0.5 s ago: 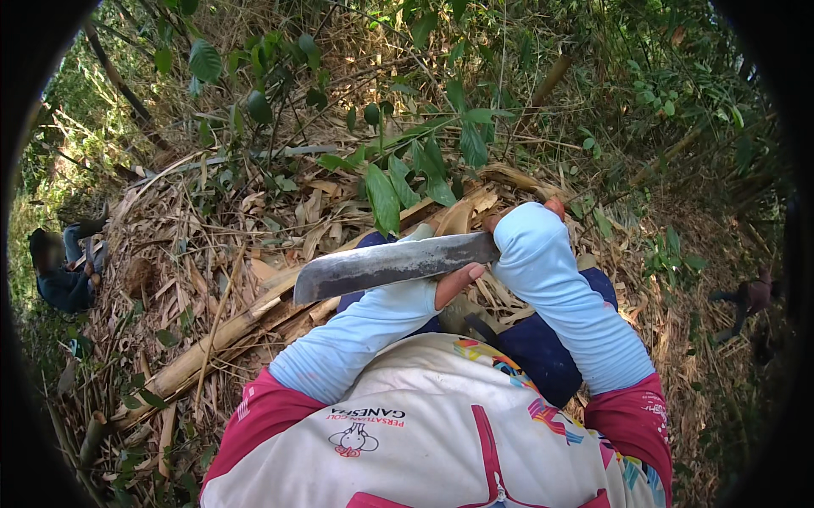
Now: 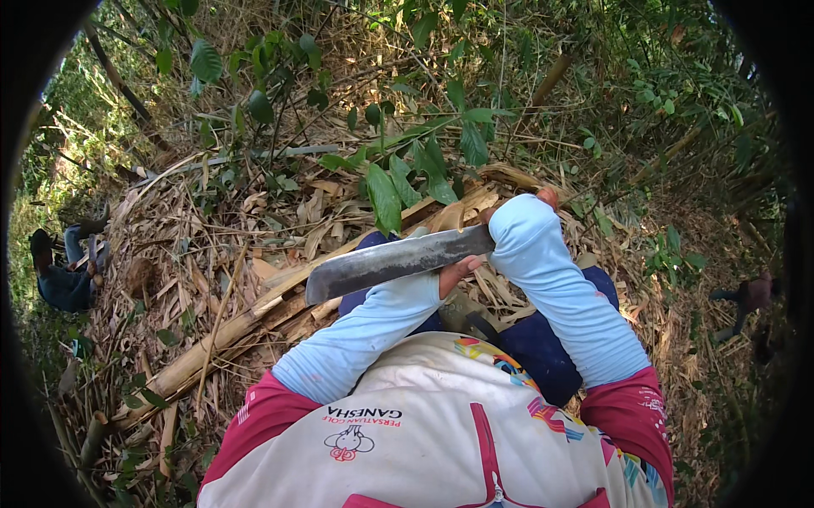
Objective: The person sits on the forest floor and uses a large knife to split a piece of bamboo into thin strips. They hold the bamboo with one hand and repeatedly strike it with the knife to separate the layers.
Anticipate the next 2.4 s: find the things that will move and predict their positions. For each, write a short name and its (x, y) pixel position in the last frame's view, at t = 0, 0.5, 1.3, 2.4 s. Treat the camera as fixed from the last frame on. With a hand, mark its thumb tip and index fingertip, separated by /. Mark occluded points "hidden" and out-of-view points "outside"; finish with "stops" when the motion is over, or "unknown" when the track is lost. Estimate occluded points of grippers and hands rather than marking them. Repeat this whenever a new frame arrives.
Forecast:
large steel machete: (424, 253) (423, 253) (447, 177) (475, 200)
left hand: (484, 265)/(471, 243) (479, 270)/(463, 240) (475, 269)/(454, 234) (454, 251)/(434, 207)
right hand: (496, 255)/(494, 226) (505, 253)/(499, 226) (532, 189)/(533, 183) (517, 252)/(520, 235)

